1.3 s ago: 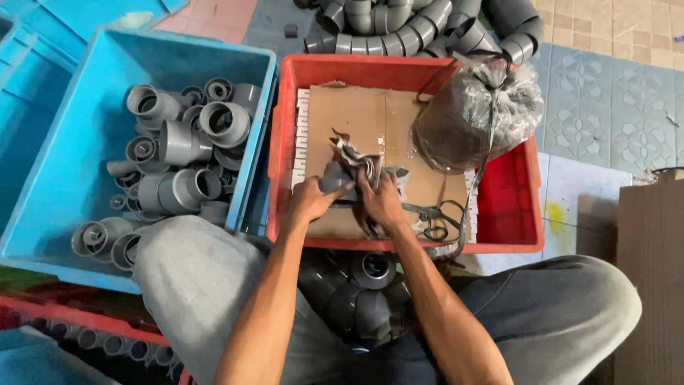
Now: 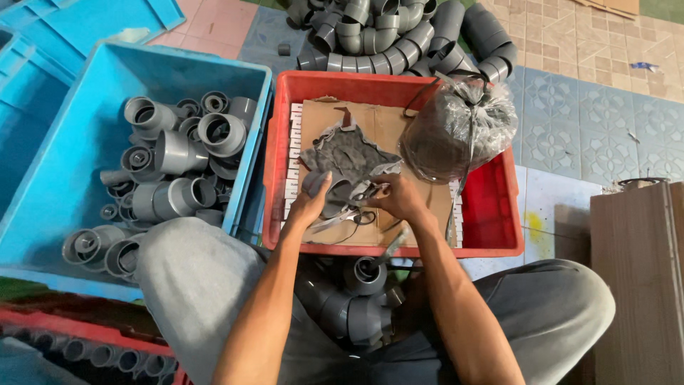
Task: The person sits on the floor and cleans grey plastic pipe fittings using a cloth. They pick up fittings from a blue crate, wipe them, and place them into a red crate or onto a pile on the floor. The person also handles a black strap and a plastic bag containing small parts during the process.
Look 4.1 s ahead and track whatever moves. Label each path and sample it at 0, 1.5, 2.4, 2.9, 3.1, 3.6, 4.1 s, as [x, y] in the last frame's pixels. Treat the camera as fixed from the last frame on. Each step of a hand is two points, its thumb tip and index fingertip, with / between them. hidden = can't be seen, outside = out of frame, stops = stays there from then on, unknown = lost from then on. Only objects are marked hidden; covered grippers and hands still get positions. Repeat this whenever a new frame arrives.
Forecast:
grey pipe reducer fitting: [331, 194] [332, 199] [351, 215] [368, 219] [369, 226] [374, 227] [376, 253]
string of grey pipe fittings: [353, 307] [353, 307] [353, 307] [353, 307] [353, 307] [353, 307] [369, 309]
black plastic strap: [393, 244] [377, 253] [361, 232] [391, 151] [394, 166] [399, 172] [444, 219]
left hand: [337, 174]/[314, 198] [297, 170]/[304, 185] [326, 143]/[337, 152] [373, 193]/[368, 171] [373, 192]/[375, 198] [385, 190]/[381, 194] [415, 232]/[416, 231]
right hand: [366, 205]/[372, 183] [352, 207]/[363, 193] [338, 222]/[344, 192] [367, 174]/[371, 190] [384, 181]/[389, 168] [447, 266]/[449, 276] [432, 198]/[429, 223]

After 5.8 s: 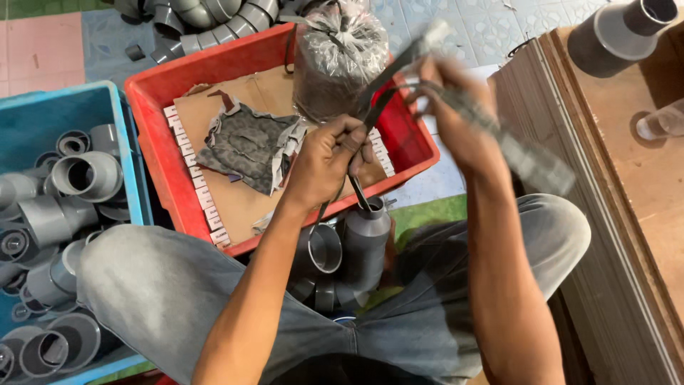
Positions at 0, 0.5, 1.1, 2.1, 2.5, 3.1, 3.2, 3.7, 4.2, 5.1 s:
grey pipe reducer fitting: [318, 249] [319, 249] [334, 242] [345, 194] [342, 202] [350, 218] [350, 214] [352, 211] [351, 221] [306, 210]
string of grey pipe fittings: [347, 273] [355, 268] [352, 276] [346, 254] [343, 258] [339, 260] [339, 260] [344, 259] [331, 261] [320, 238]
black plastic strap: [379, 102] [376, 60] [368, 32] [365, 128] [372, 123] [363, 167] [371, 151] [364, 149] [353, 141] [279, 106]
left hand: [367, 130]/[373, 141] [332, 104]/[346, 97] [393, 45]/[413, 41] outside outside [376, 187]/[355, 142] [372, 164]/[358, 144] [344, 145]/[343, 146] [345, 163]/[350, 169] [303, 159]/[315, 179]
right hand: [406, 76]/[400, 73] [426, 131]/[407, 134] [391, 170]/[365, 152] [389, 121]/[393, 153] [368, 174]/[350, 172] [370, 148]/[372, 167] [361, 147]/[365, 170] [366, 140]/[371, 157] [354, 95]/[362, 140] [247, 66]/[270, 105]

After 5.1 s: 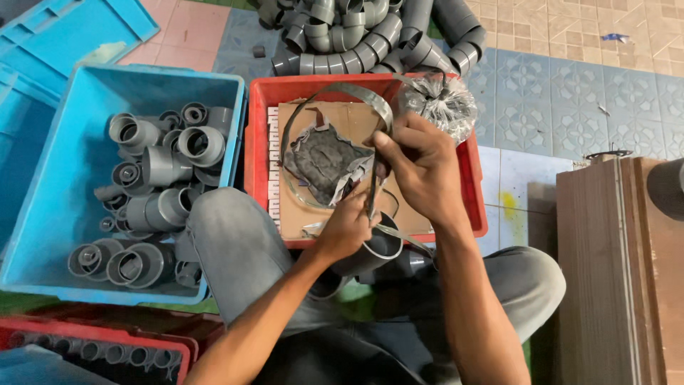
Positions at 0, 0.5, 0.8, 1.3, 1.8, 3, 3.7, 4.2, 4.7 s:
grey pipe reducer fitting: [369, 246] [348, 238] [345, 245] [320, 268] [325, 234] [349, 251] [347, 258] [346, 261] [349, 264]
string of grey pipe fittings: [369, 269] [365, 268] [369, 276] [368, 277] [354, 283] [371, 269] [368, 271] [367, 275] [370, 278]
black plastic strap: [378, 160] [356, 179] [375, 193] [359, 190] [358, 183] [357, 217] [356, 202] [357, 208] [363, 202]
left hand: [377, 201]/[380, 219] [354, 187]/[359, 186] [363, 161]/[352, 199] [351, 180]/[339, 184] [397, 121]/[361, 163] [351, 241]/[376, 207] [342, 164]/[366, 204] [352, 194]/[371, 219] [346, 220]/[350, 195]
right hand: [374, 136]/[377, 165] [401, 234]/[406, 246] [405, 202]/[403, 215] [393, 200]/[391, 196] [359, 201]/[348, 192] [363, 203]/[382, 220] [370, 211]/[385, 222] [375, 211]/[395, 223] [381, 216]/[402, 228]

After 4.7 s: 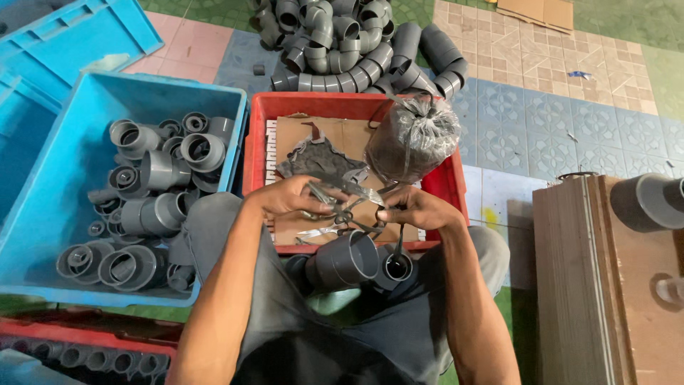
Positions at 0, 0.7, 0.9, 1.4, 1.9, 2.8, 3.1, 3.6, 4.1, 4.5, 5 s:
grey pipe reducer fitting: [344, 261] [349, 268] [345, 265] [344, 270] [336, 271] [344, 235] [346, 229] [346, 236] [344, 247] [337, 264] [347, 255]
black plastic strap: [358, 203] [358, 201] [356, 200] [352, 199] [342, 227] [359, 233] [363, 204] [369, 210] [369, 202] [373, 202] [377, 222]
left hand: [343, 218]/[345, 198] [385, 216]/[377, 213] [375, 223]/[366, 222] [382, 230]/[377, 205] [307, 208]/[300, 206] [318, 176]/[297, 200] [364, 163]/[352, 187] [349, 192]/[334, 214] [369, 213]/[357, 197] [369, 218]/[375, 233] [370, 219]/[361, 236]
right hand: [374, 216]/[393, 228] [367, 216]/[388, 227] [370, 217]/[389, 232] [367, 208]/[370, 223] [398, 254]/[401, 260] [400, 197]/[401, 230] [363, 212]/[355, 206] [367, 198]/[386, 223] [369, 196]/[377, 221] [371, 188]/[374, 217] [385, 228]/[384, 234]

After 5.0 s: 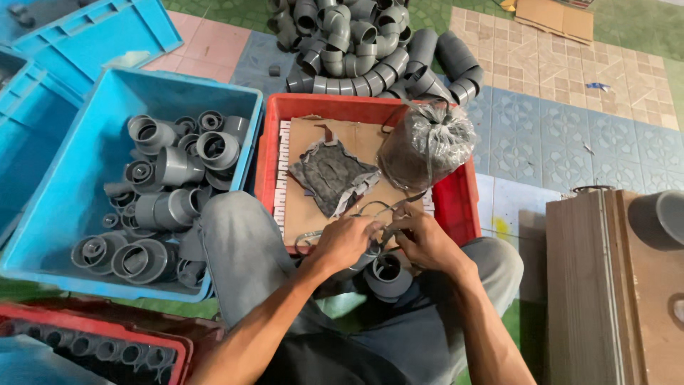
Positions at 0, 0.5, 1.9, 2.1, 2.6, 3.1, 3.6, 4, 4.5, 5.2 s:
grey pipe reducer fitting: [358, 260] [355, 259] [329, 277] [325, 278] [307, 283] stops
string of grey pipe fittings: [374, 277] [372, 278] [351, 282] stops
black plastic strap: [388, 228] [398, 224] [354, 260] [349, 260] [350, 222] [352, 217] [327, 215] [335, 211] [336, 211] [330, 223]
black-handled scissors: [347, 233] [347, 233] [347, 233] [347, 233] [347, 233] [347, 233] [347, 233] [346, 229] [347, 230] [374, 249]
left hand: [381, 224]/[371, 240] [381, 219]/[374, 242] [328, 179]/[325, 203] [317, 187]/[317, 205] [354, 183]/[345, 185] [347, 232]/[346, 241] [324, 216]/[329, 231] [336, 219]/[332, 232] [337, 219]/[335, 230] [335, 197]/[340, 215]
right hand: [396, 234]/[395, 240] [421, 208]/[398, 219] [379, 225]/[378, 260] [375, 234]/[380, 274] [343, 215]/[361, 235] [341, 198]/[348, 221] [353, 193]/[352, 211] [353, 238]/[349, 226] [360, 229]/[358, 234] [388, 249]/[388, 233]

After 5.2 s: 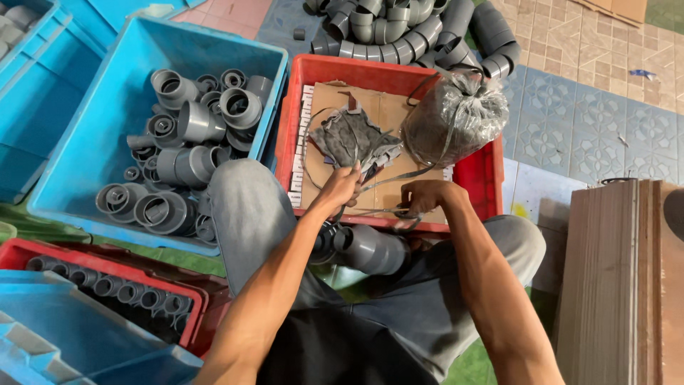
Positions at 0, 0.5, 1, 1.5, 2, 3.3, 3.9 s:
grey pipe reducer fitting: [324, 244] [324, 244] [324, 244] [324, 244] [324, 244] [324, 244] [303, 246]
string of grey pipe fittings: [362, 249] [362, 249] [362, 249] [362, 249] [362, 249] [362, 249] [349, 263]
black plastic strap: [351, 187] [343, 180] [349, 180] [331, 195] [329, 194] [324, 133] [305, 176]
black-handled scissors: [398, 212] [390, 209] [368, 209] [353, 217] [349, 220] [344, 212] [348, 195]
left hand: [357, 162]/[361, 181] [361, 157]/[362, 178] [369, 156]/[365, 178] [358, 158]/[359, 181] [354, 159]/[356, 181] [349, 126]/[353, 150] [309, 247]/[303, 241]
right hand: [407, 219]/[407, 203] [401, 224]/[404, 207] [372, 231]/[381, 211] [360, 237]/[371, 215] [356, 237]/[371, 221] [339, 236]/[363, 220] [338, 274]/[336, 251]

